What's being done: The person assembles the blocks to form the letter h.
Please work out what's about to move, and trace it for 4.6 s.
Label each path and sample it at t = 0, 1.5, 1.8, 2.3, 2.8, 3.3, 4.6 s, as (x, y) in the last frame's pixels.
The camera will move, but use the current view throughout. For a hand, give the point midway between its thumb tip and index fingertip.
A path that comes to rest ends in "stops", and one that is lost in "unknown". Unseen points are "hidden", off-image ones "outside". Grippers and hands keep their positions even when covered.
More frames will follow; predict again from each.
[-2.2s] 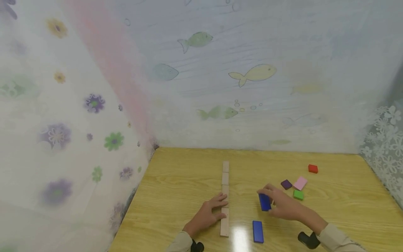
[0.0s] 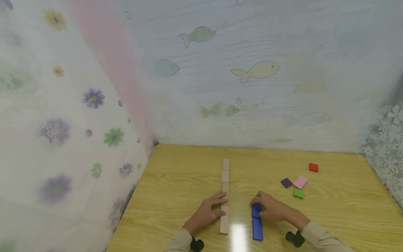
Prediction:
right hand: (253, 209) (248, 218) (248, 218) (250, 217) (258, 205) (267, 195) (284, 185)

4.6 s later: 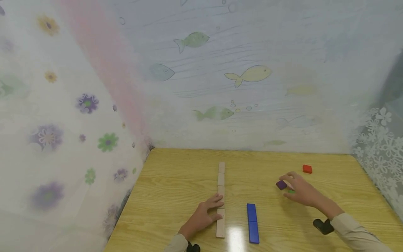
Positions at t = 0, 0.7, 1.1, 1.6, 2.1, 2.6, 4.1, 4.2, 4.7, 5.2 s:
pink rectangular block: hidden (294, 184) (294, 183) (294, 183) (294, 183) (295, 183) (293, 179) (292, 179) (286, 178) (279, 177)
right hand: (279, 187) (288, 185) (290, 184) (288, 183) (289, 183) (289, 183) (287, 180) (286, 179) (279, 177) (272, 176)

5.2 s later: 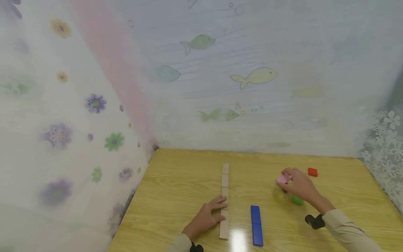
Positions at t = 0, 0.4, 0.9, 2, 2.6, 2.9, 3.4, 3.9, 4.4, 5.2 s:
pink rectangular block: (283, 179) (276, 180) (269, 180) (249, 187) (240, 188) (238, 188) (235, 189) stops
right hand: (276, 178) (270, 179) (263, 179) (244, 186) (237, 188) (235, 189) (232, 189) stops

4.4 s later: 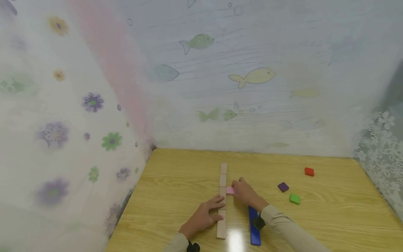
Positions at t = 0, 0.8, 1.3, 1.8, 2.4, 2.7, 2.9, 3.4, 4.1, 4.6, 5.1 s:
right hand: (231, 191) (231, 191) (231, 191) (231, 191) (241, 182) (249, 179) (254, 178) (265, 179) (276, 184) (279, 186) (279, 187)

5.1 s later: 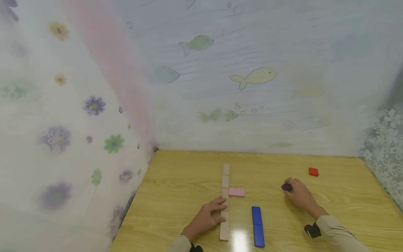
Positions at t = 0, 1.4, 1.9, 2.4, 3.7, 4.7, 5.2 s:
dark purple square block: (286, 188) (277, 184) (269, 187) (262, 189) (248, 193) stops
right hand: (282, 187) (274, 185) (266, 187) (258, 189) (246, 193) (246, 191) (253, 184)

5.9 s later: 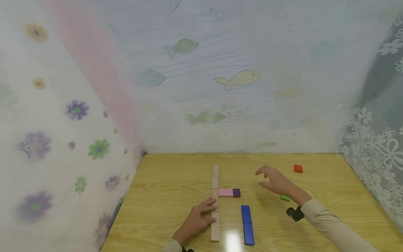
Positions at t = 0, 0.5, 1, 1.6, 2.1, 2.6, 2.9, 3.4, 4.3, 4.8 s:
red square block: (298, 169) (298, 169) (298, 169) (298, 169) (297, 168) (296, 170) (296, 171) (295, 171) (280, 174) (269, 178)
right hand: (255, 179) (264, 179) (276, 173) (288, 168) (294, 169) (295, 172) (293, 174) (290, 172) (276, 175) (265, 179)

